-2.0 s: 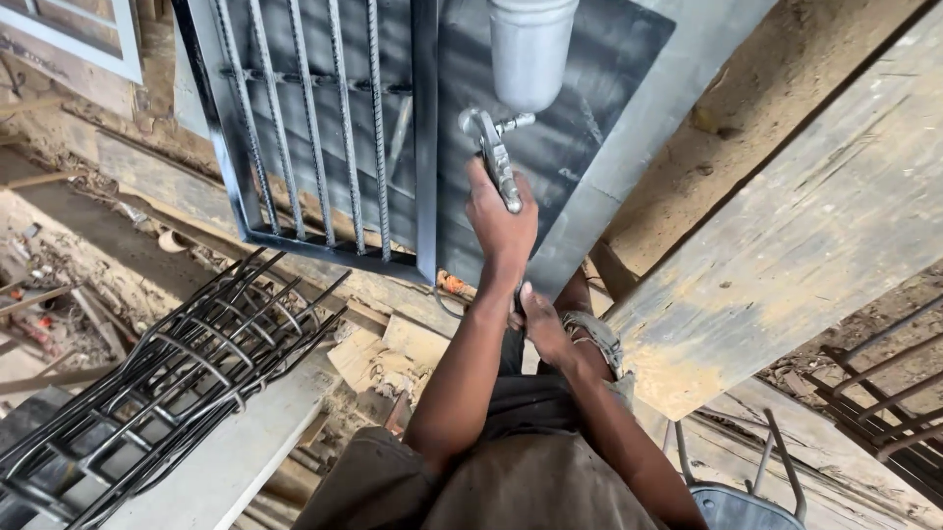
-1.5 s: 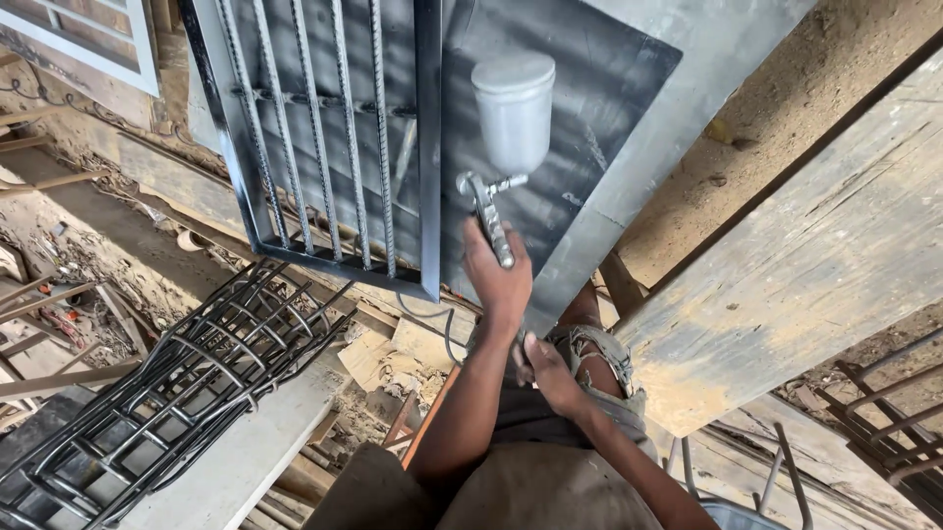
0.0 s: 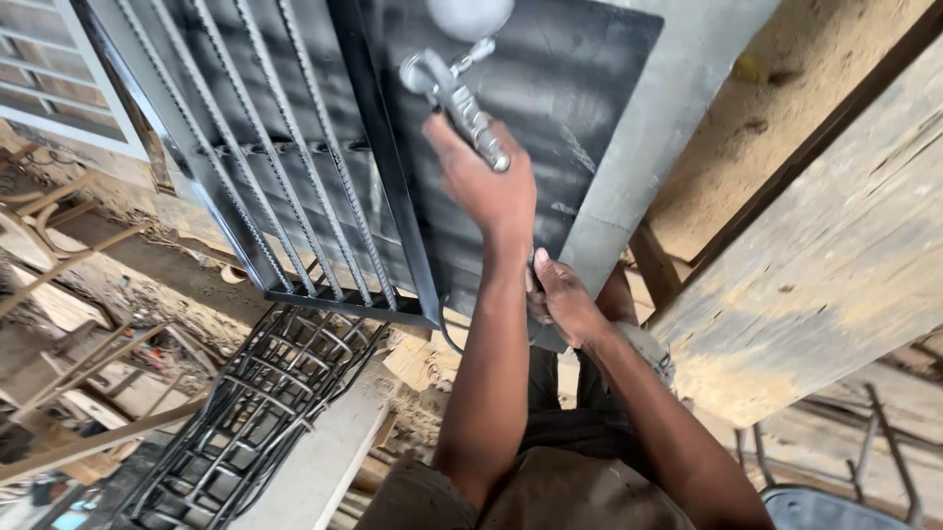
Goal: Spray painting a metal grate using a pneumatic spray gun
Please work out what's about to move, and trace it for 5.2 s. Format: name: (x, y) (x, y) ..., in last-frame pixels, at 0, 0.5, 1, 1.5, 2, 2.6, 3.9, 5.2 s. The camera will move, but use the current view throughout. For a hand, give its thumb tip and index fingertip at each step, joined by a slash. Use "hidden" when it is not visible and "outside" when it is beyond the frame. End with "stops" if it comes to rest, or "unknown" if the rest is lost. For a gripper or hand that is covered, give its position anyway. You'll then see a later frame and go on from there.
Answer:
silver spray gun with paint cup: (455, 85) (443, 158) (456, 228) (456, 187) (472, 233) (458, 221) (440, 93) (434, 139)
gray coiled air hose: (449, 337) (455, 317) (459, 287) (465, 286) (445, 284) (443, 278) (485, 303) (464, 317)
left hand: (490, 122)/(451, 107) (477, 194)/(448, 193) (487, 260)/(471, 259) (489, 228)/(471, 226) (500, 273)/(478, 272) (487, 258)/(472, 257) (487, 139)/(444, 127) (458, 187)/(433, 174)
right hand: (539, 247)/(531, 286) (556, 294)/(545, 333) (564, 337)/(565, 368) (586, 303)/(577, 331) (573, 350)/(581, 387) (581, 335)/(587, 374) (568, 253)/(577, 294) (529, 304)/(542, 334)

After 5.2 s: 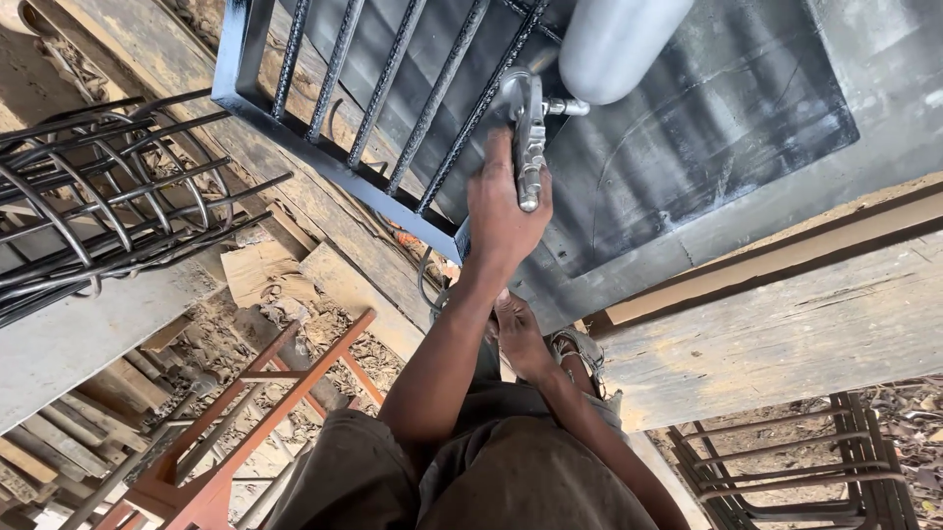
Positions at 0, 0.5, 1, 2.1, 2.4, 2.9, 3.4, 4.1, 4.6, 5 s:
silver spray gun with paint cup: (548, 106) (575, 75) (590, 62) (442, 197) (454, 177) (552, 23) outside outside outside (623, 107)
gray coiled air hose: (423, 277) (421, 286) (429, 281) (362, 213) (353, 220) (402, 276) (413, 254) (427, 239) (424, 249) (425, 213)
left hand: (538, 163)/(520, 135) (570, 153)/(544, 105) (587, 147)/(557, 89) (448, 253)/(428, 238) (461, 234)/(434, 212) (550, 101)/(522, 65) outside (624, 25)/outside (615, 95)/(600, 32) (580, 175)/(572, 133)
right hand: (500, 294)/(491, 323) (515, 275)/(507, 312) (523, 271)/(515, 300) (461, 363)/(470, 393) (467, 347)/(473, 375) (508, 255)/(492, 297) (571, 220)/(559, 197) (553, 197)/(527, 219) (525, 242)/(518, 251) (524, 286)/(522, 270)

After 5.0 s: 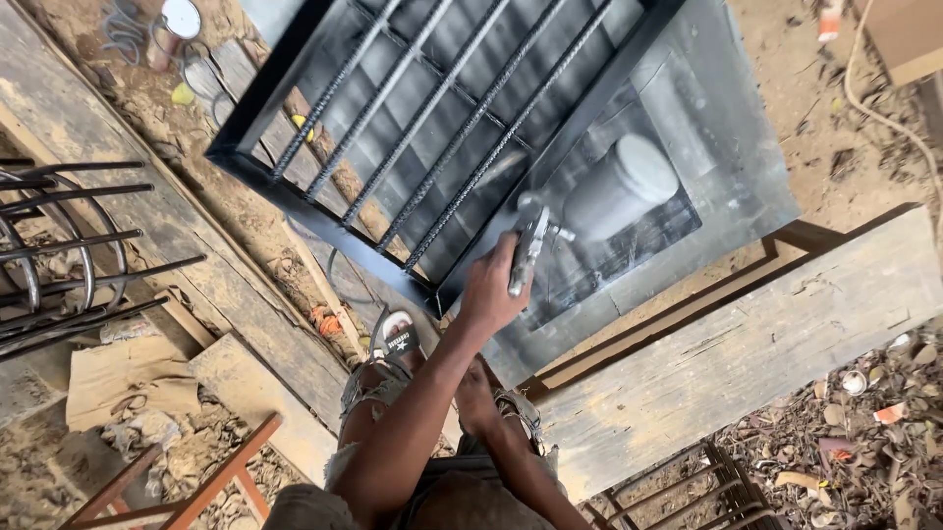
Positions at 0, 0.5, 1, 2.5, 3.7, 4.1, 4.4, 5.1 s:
silver spray gun with paint cup: (557, 228) (511, 355) (466, 384) (521, 135) (582, 26) (576, 27) (563, 30) (486, 161)
gray coiled air hose: (368, 305) (263, 312) (251, 292) (262, 193) (242, 153) (268, 169) (259, 159) (232, 212)
left hand: (530, 270)/(524, 242) (475, 399)/(466, 372) (432, 424)/(422, 407) (484, 184)/(477, 138) (544, 70)/(542, 30) (543, 71)/(536, 31) (536, 77)/(526, 44) (465, 206)/(453, 169)
right hand: (461, 366)/(460, 351) (419, 433)/(409, 421) (416, 427)/(410, 409) (558, 360)/(557, 357) (555, 378)/(548, 379) (564, 373)/(556, 373) (563, 337)/(556, 338) (558, 349)/(554, 347)

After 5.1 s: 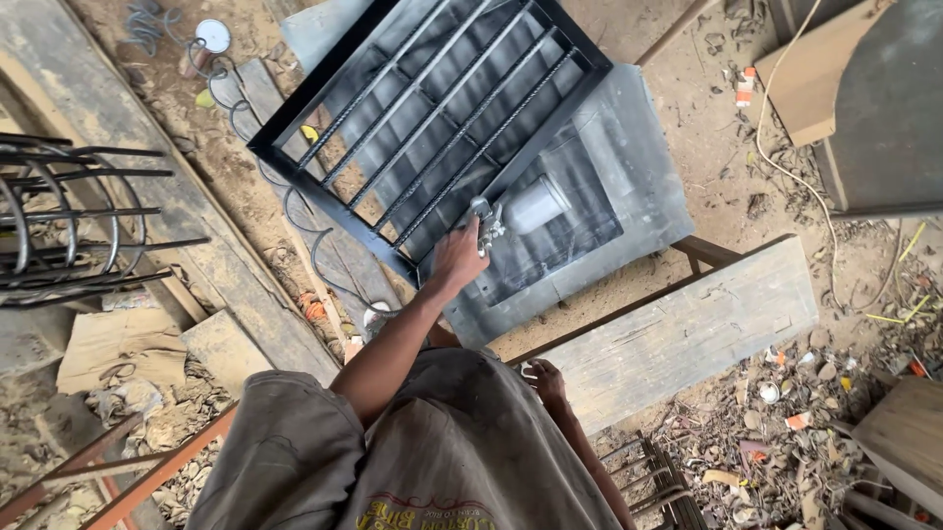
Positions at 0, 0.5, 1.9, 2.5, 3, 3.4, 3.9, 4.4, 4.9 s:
silver spray gun with paint cup: (501, 221) (470, 235) (563, 78) (530, 131) (499, 165) (460, 220) (419, 272) (403, 233) (393, 237)
gray coiled air hose: (317, 238) (273, 235) (334, 173) (328, 201) (317, 203) (272, 231) (241, 255) (240, 242) (226, 248)
left hand: (484, 250)/(476, 223) (459, 272)/(447, 249) (538, 107)/(536, 74) (510, 154)/(505, 133) (484, 194)/(474, 176) (448, 251)/(438, 235) (408, 305)/(395, 287) (392, 270)/(379, 252) (380, 276)/(368, 255)
right hand: (531, 358)/(527, 357) (530, 354)/(526, 353) (544, 363)/(534, 363) (539, 354)/(531, 353) (534, 353)/(529, 352) (528, 348)/(525, 346) (527, 343)/(524, 339) (522, 347)/(520, 346) (510, 345)/(508, 344)

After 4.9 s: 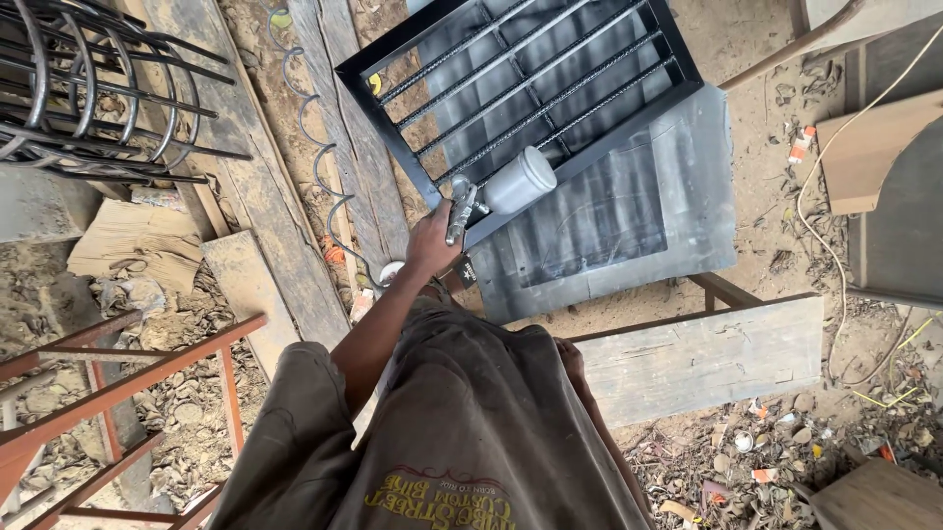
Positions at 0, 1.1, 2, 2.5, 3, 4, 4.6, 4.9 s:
silver spray gun with paint cup: (482, 200) (473, 245) (477, 241) (488, 232) (468, 229) (502, 161) (530, 116) (540, 116)
gray coiled air hose: (320, 174) (331, 191) (327, 187) (328, 178) (316, 175) (348, 125) (371, 112) (382, 114)
left hand: (460, 236)/(452, 212) (452, 272)/(444, 253) (453, 280)/(446, 254) (462, 271)/(456, 245) (446, 265)/(438, 244) (479, 197)/(475, 176) (505, 150)/(498, 126) (517, 143)/(511, 122)
right hand: (553, 336)/(548, 334) (550, 339)/(551, 332) (555, 319)/(552, 315) (559, 318)/(555, 315) (560, 316)/(556, 313) (562, 315)/(557, 315) (561, 319)/(555, 318) (556, 328)/(551, 328)

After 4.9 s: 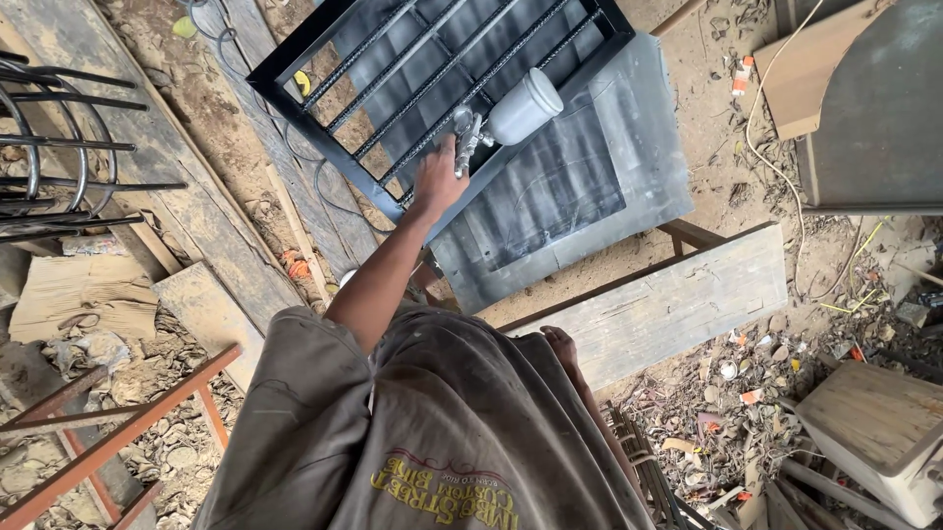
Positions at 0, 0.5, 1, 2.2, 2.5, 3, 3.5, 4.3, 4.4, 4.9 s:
silver spray gun with paint cup: (485, 132) (476, 149) (426, 211) (421, 177) (402, 184) (392, 199) (432, 154) (455, 123) (449, 129) (412, 162)
gray coiled air hose: (315, 171) (306, 178) (266, 219) (267, 209) (254, 208) (256, 207) (277, 193) (295, 177) (292, 179) (271, 201)
left hand: (467, 166)/(456, 144) (458, 186)/(445, 166) (416, 253)/(401, 232) (407, 219)/(393, 197) (396, 224)/(380, 205) (390, 241)/(369, 221) (417, 187)/(403, 165) (438, 158)/(426, 140) (434, 163)/(421, 145) (405, 199)/(388, 180)
right hand: (546, 328)/(542, 326) (546, 320)/(543, 318) (541, 311)/(537, 309) (523, 319)/(523, 317) (525, 309)/(523, 309) (528, 302)/(526, 302) (529, 307)/(526, 306) (535, 306)/(530, 305) stops

